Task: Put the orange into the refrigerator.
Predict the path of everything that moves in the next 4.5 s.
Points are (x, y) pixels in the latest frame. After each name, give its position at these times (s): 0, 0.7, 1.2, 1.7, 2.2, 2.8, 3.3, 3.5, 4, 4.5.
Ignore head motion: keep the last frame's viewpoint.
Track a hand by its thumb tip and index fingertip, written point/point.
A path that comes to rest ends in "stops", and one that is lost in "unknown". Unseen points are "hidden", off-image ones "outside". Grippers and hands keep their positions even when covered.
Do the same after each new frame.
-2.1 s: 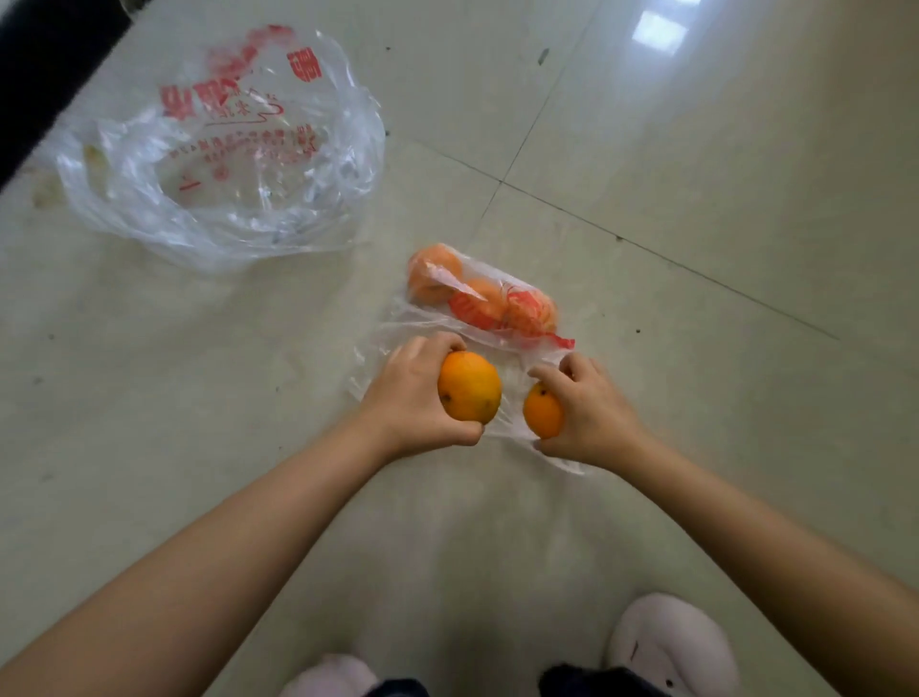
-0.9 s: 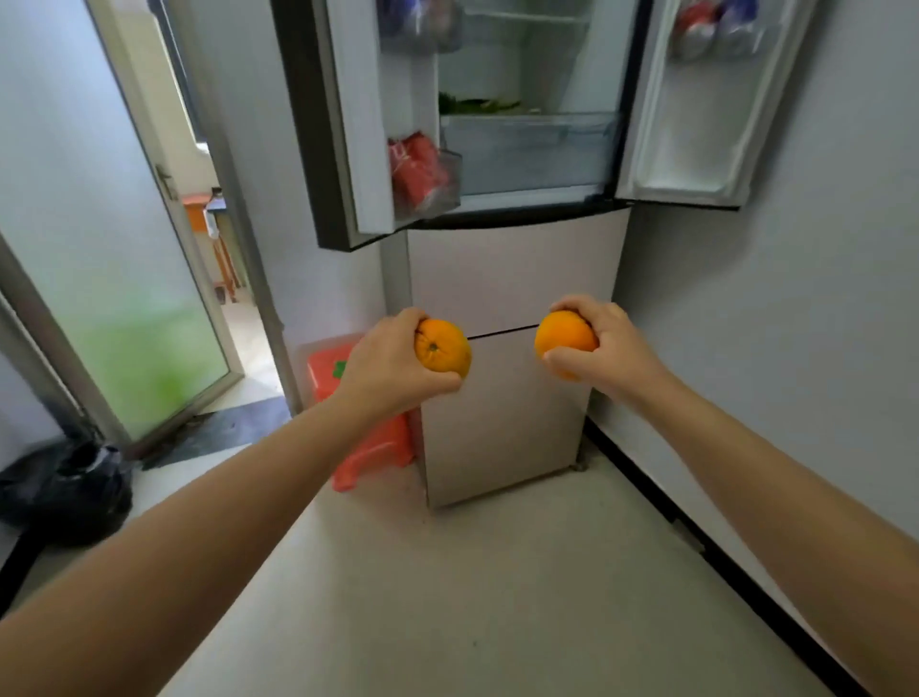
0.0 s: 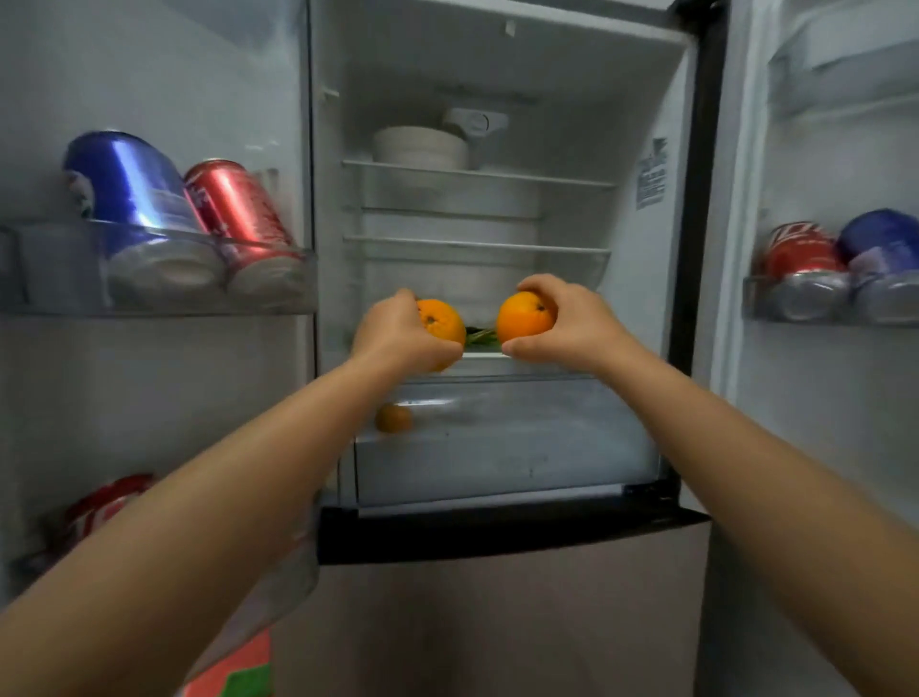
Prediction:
yellowish orange: (435, 333) (451, 374) (436, 409) (433, 409) (436, 402) hidden hidden hidden hidden hidden
small orange: (526, 322) (493, 371) (465, 409) (460, 412) (468, 400) hidden hidden hidden hidden hidden
left hand: (453, 346)/(421, 317) (457, 390)/(445, 374) (443, 423)/(426, 411) (448, 414)/(426, 412) (435, 355)/(431, 354) (397, 464)/(378, 447) unknown
right hand: (498, 345)/(510, 282) (490, 388)/(466, 376) (464, 423)/(460, 408) (454, 427)/(443, 396) (465, 360)/(456, 355) (455, 410)/(441, 405) unknown

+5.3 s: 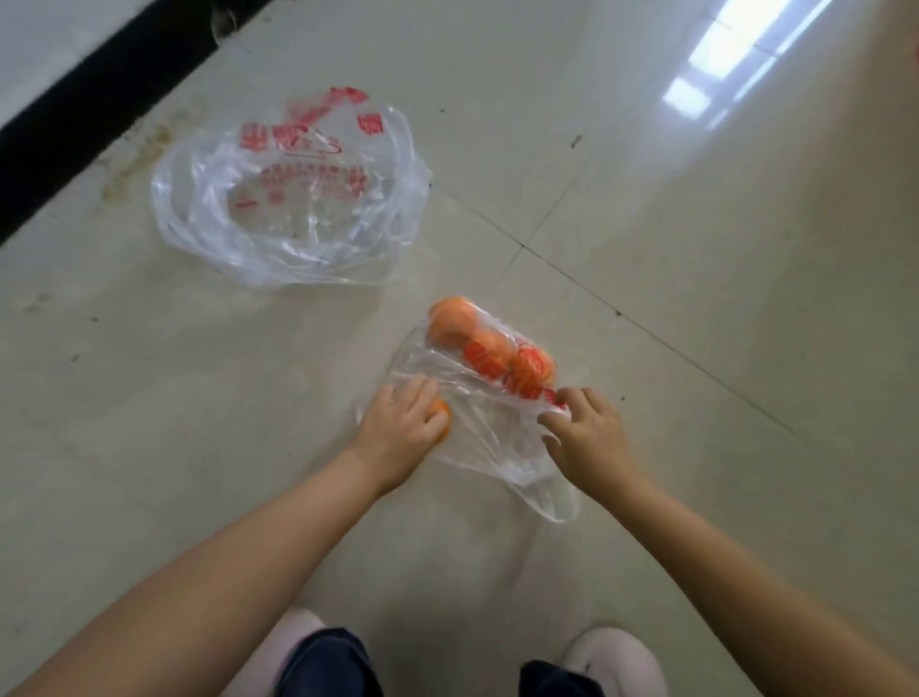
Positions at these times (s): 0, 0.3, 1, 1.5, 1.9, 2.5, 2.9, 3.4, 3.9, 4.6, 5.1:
orange: (431, 420) (431, 420) (431, 420) (426, 421) (428, 424) (457, 358) outside hidden hidden hidden hidden
orange: (528, 371) (528, 371) (528, 371) (532, 375) (534, 379) (590, 409) hidden hidden hidden hidden hidden
small clear plastic bag with red print: (481, 410) (489, 403) (498, 390) (509, 402) stops
left hand: (413, 428)/(412, 434) (420, 371)/(418, 380) (425, 382)/(429, 374) (420, 433)/(403, 418) (425, 448)/(440, 392) (470, 424)/(427, 344) unknown
right hand: (568, 493)/(556, 463) (542, 413)/(536, 418) (547, 367)/(536, 361) (525, 401)/(526, 359) (529, 395)/(515, 345) (568, 466)/(598, 379) unknown

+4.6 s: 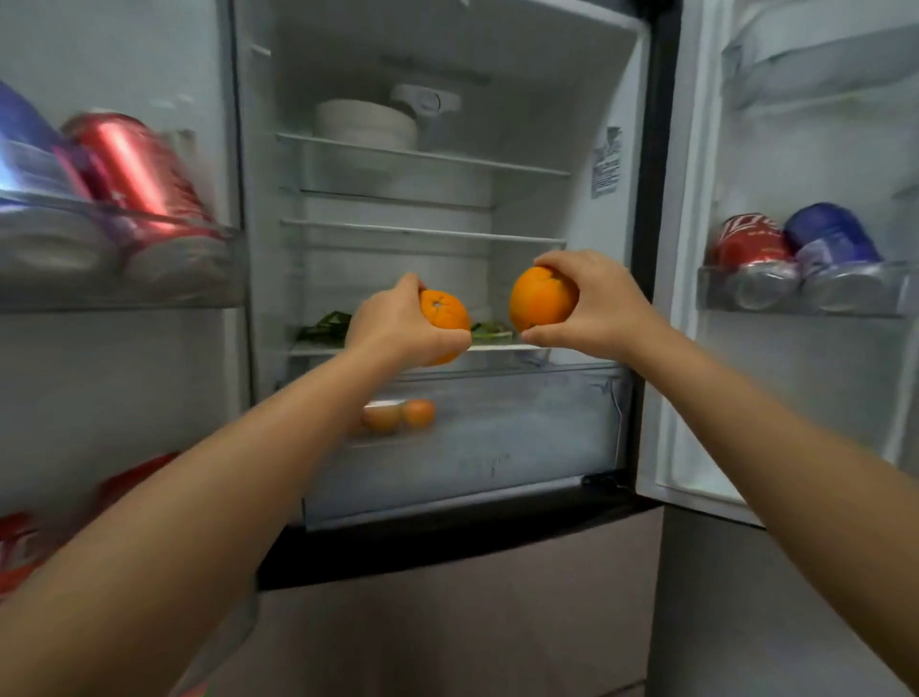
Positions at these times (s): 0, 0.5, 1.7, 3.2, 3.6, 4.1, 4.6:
orange: (438, 325) (442, 338) (451, 413) hidden hidden hidden hidden
orange: (544, 300) (511, 334) (481, 409) (563, 422) hidden hidden hidden
left hand: (467, 335)/(430, 297) (465, 343)/(437, 321) (465, 409)/(442, 406) (440, 502)/(405, 501) unknown
right hand: (517, 334)/(526, 260) (506, 353)/(487, 328) (478, 420)/(470, 399) (475, 443)/(459, 436) unknown

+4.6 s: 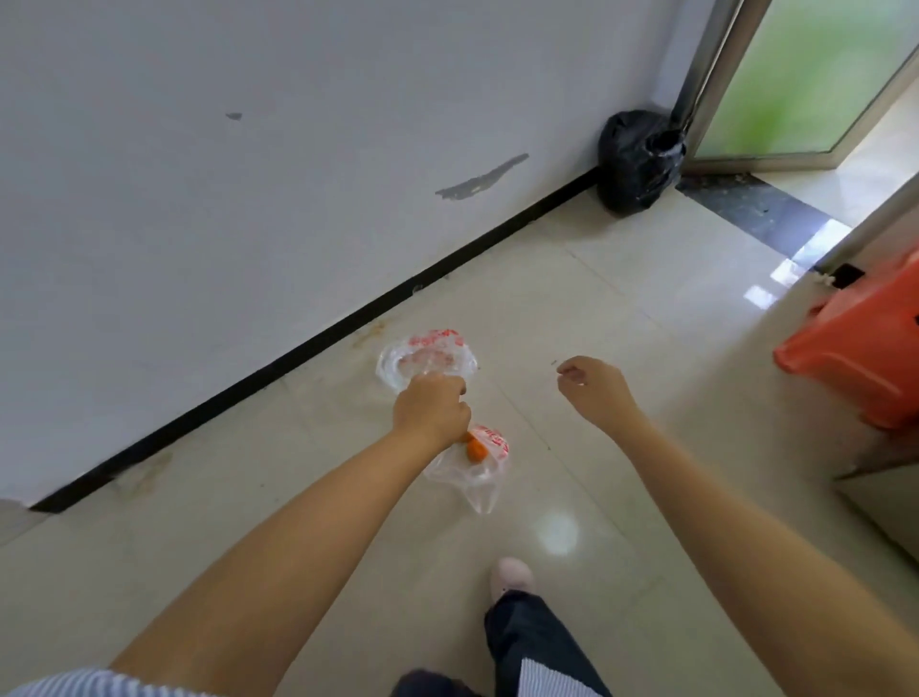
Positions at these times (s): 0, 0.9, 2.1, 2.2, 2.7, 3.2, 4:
orange: (467, 431) (467, 431) (470, 428) (470, 429) (470, 432) (469, 433) (768, 381)
deep-colored orange: (475, 450) (475, 450) (473, 452) (474, 456) (482, 471) (490, 454) (889, 469)
left hand: (456, 394)/(459, 380) (437, 433)/(444, 436) (467, 438)/(479, 418) (467, 440)/(479, 419) (466, 441)/(483, 422) (462, 445)/(480, 422) (729, 418)/(846, 355)
right hand: (563, 380)/(558, 374) (474, 454)/(475, 450) (464, 452)/(480, 438) (464, 461)/(476, 444) (473, 474)/(490, 456) (476, 456)/(498, 440) (797, 457)/outside

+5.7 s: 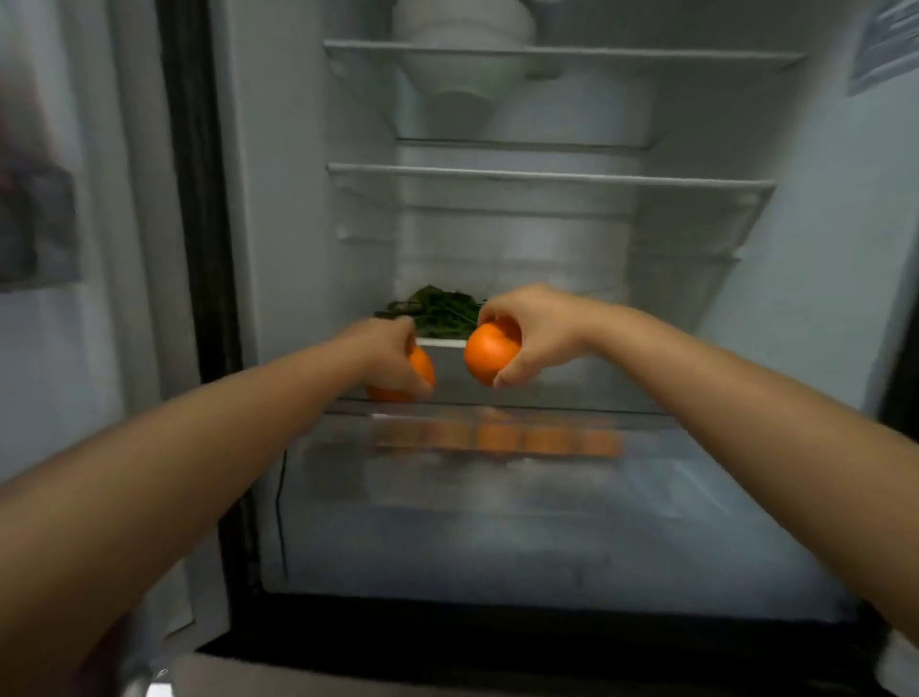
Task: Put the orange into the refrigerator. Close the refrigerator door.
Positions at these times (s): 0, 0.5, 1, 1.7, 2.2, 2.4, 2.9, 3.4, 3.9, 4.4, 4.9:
orange: (404, 372) (387, 410) (373, 442) hidden hidden hidden hidden hidden hidden hidden hidden
deep-colored orange: (494, 354) (457, 449) (445, 449) (459, 472) (459, 472) hidden hidden hidden hidden hidden hidden
clear plastic refrigerator drawer: (553, 506) (553, 506) (553, 506) (556, 509) (538, 425) (530, 411) (554, 422) stops
left refrigerator door: (86, 316) (86, 316) (86, 316) (86, 316) (86, 316) (86, 316) (86, 316) (86, 316) outside hidden hidden
right hand: (489, 378)/(474, 319) (454, 457)/(445, 429) (421, 441)/(436, 432) (541, 403)/(566, 413) (525, 367)/(546, 367) (525, 390)/(537, 374) (518, 416)/(526, 382) outside outside unknown

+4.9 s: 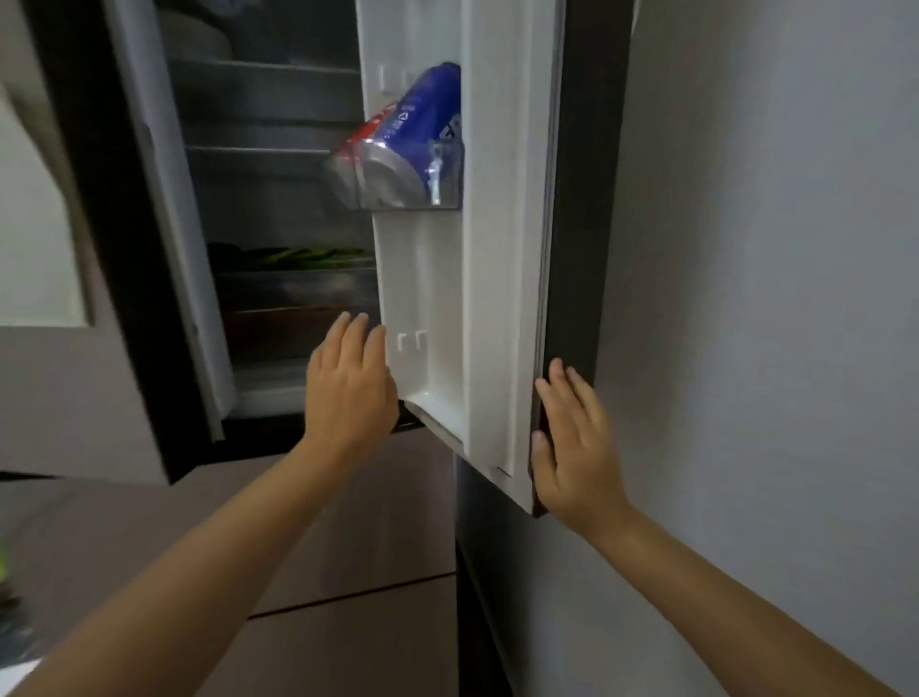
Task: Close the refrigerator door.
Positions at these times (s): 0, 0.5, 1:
left refrigerator door: (86, 244) outside outside
right refrigerator door: (495, 237) (294, 243) (278, 246)
left hand: (376, 381)/(368, 357) (89, 364)/(64, 323) (143, 324)/(96, 278)
right hand: (539, 418)/(542, 370) (251, 380)/(230, 307) (236, 344)/(236, 299)

